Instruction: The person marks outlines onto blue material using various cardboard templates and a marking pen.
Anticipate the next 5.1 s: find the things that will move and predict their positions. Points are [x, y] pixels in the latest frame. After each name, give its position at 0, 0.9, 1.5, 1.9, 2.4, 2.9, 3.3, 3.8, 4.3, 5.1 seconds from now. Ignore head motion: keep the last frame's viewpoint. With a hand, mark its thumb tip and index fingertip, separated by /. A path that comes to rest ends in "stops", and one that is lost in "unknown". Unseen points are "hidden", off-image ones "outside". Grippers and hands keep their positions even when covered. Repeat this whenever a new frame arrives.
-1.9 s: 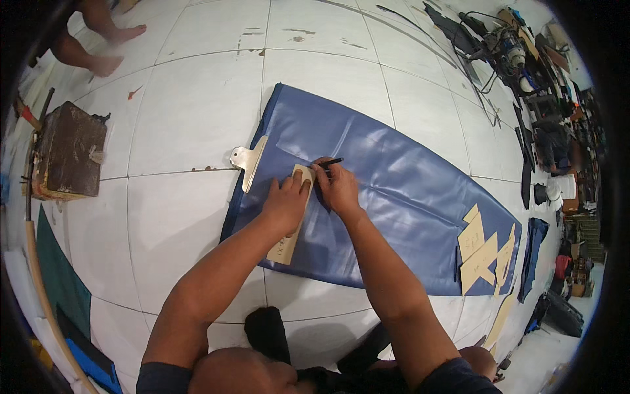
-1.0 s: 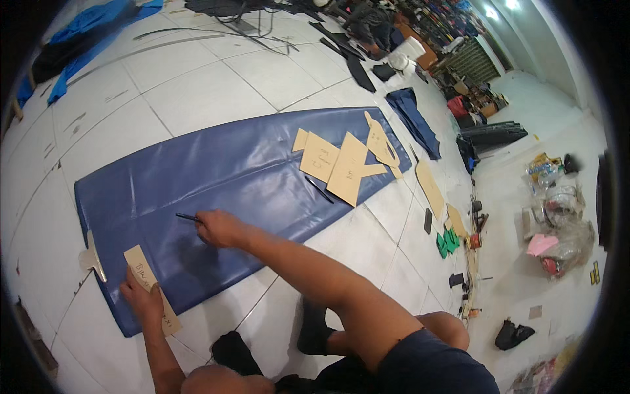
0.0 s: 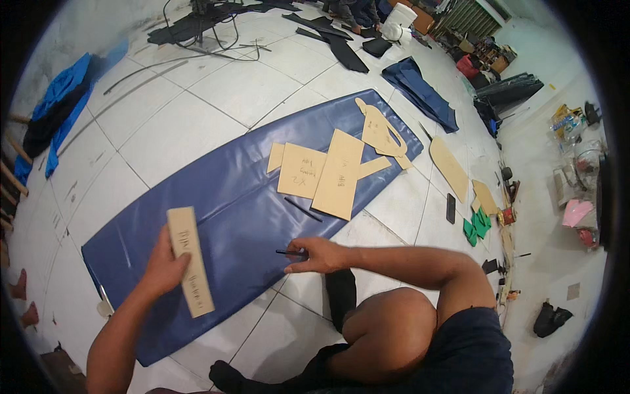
black marking pen: [291, 253] [292, 193] [340, 172] [279, 160] [340, 142] [330, 137] [320, 140] [298, 146] [298, 145] [317, 138]
long narrow cardboard template: [190, 261] [377, 166] stops
square cardboard template: [301, 170] [299, 164] [342, 151] [341, 145] stops
large rectangular cardboard template: [339, 174] [333, 163] [368, 163] stops
left hand: [182, 255]/[172, 223] [274, 203]/[266, 188] [288, 192]/[278, 176] [296, 187]/[281, 168] [291, 184]/[273, 168] stops
right hand: [287, 270]/[289, 255] [299, 200]/[299, 183] [341, 180]/[338, 165] [291, 168]/[280, 152] [332, 145]/[331, 144] [323, 140]/[323, 142] [314, 143]/[315, 144] [295, 152]/[300, 152] [293, 153]/[301, 153] [310, 143]/[315, 146]

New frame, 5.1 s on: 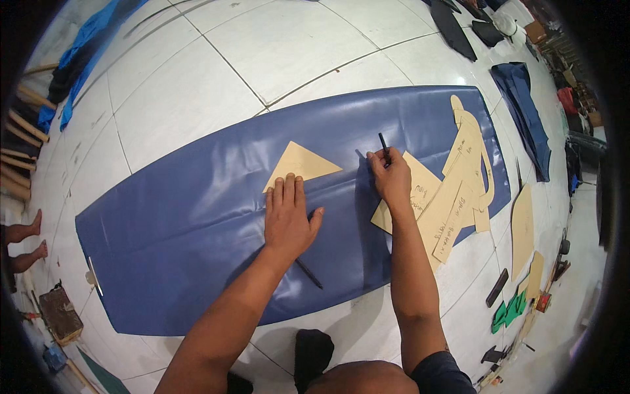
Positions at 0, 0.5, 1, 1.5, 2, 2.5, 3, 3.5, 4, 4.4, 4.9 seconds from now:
black marking pen: [384, 149] [367, 150] [362, 151] [364, 152] [381, 146] [357, 156] [357, 156] [290, 167] [285, 176] [295, 160] [303, 144]
right hand: [370, 154]/[378, 159] [355, 160]/[364, 163] [345, 166]/[361, 164] [347, 166]/[363, 165] [365, 154]/[375, 156] [344, 168]/[359, 168] [347, 165]/[359, 166] [281, 176]/[280, 173] [278, 189]/[279, 184] [287, 176]/[288, 168] [296, 157]/[298, 151]

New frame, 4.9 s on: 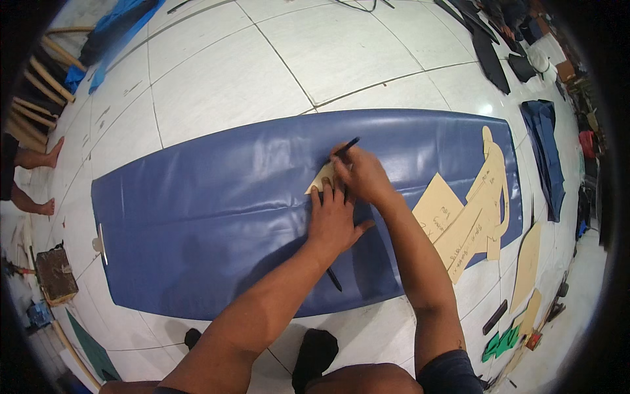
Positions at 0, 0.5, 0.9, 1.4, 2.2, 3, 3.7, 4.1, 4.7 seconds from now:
black marking pen: [345, 149] [348, 144] [366, 143] [361, 158] [390, 174] [394, 176] [396, 172] [355, 153] [431, 170]
triangular cardboard template: [327, 174] [328, 171] [338, 168] [332, 167] [340, 171] [338, 171] [340, 171] [332, 169] [341, 169]
left hand: [369, 223]/[348, 184] [366, 212]/[346, 186] [358, 199]/[344, 177] [355, 197]/[342, 172] [355, 197]/[352, 170] [357, 200]/[352, 170] [357, 201]/[351, 170] [357, 200]/[351, 171] [352, 195]/[346, 170]
right hand: [336, 160]/[338, 154] [342, 149]/[346, 143] [352, 146]/[353, 141] [355, 163]/[356, 152] [382, 178]/[381, 172] [389, 183]/[389, 175] [387, 178]/[388, 172] [352, 161]/[350, 150] [412, 172]/[410, 166]

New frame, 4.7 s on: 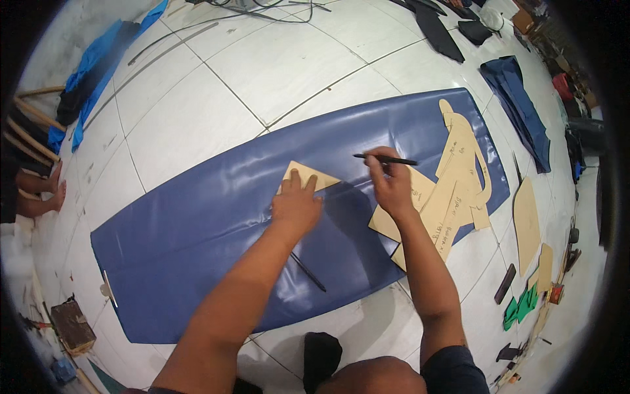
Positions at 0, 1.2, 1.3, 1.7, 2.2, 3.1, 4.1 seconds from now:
black marking pen: [386, 159] [449, 360] [437, 344] [363, 237] [411, 215] [429, 317] [405, 322]
black marking pen: [308, 272] [308, 272] [308, 272] [308, 272] [332, 299] [393, 360] [391, 363]
triangular cardboard template: [304, 179] [257, 243] [252, 239] [283, 227] [298, 232] [402, 331] [363, 315]
left hand: [319, 201]/[310, 179] [247, 245]/[239, 232] [248, 240]/[243, 231] [272, 236]/[273, 226] [277, 239]/[276, 228] [388, 335]/[386, 322] [354, 316]/[355, 307]
right hand: [366, 165]/[365, 160] [396, 380]/[392, 347] [406, 366]/[401, 342] [360, 253]/[368, 240] [390, 234]/[392, 233] [412, 317]/[409, 315] [403, 319]/[396, 313]

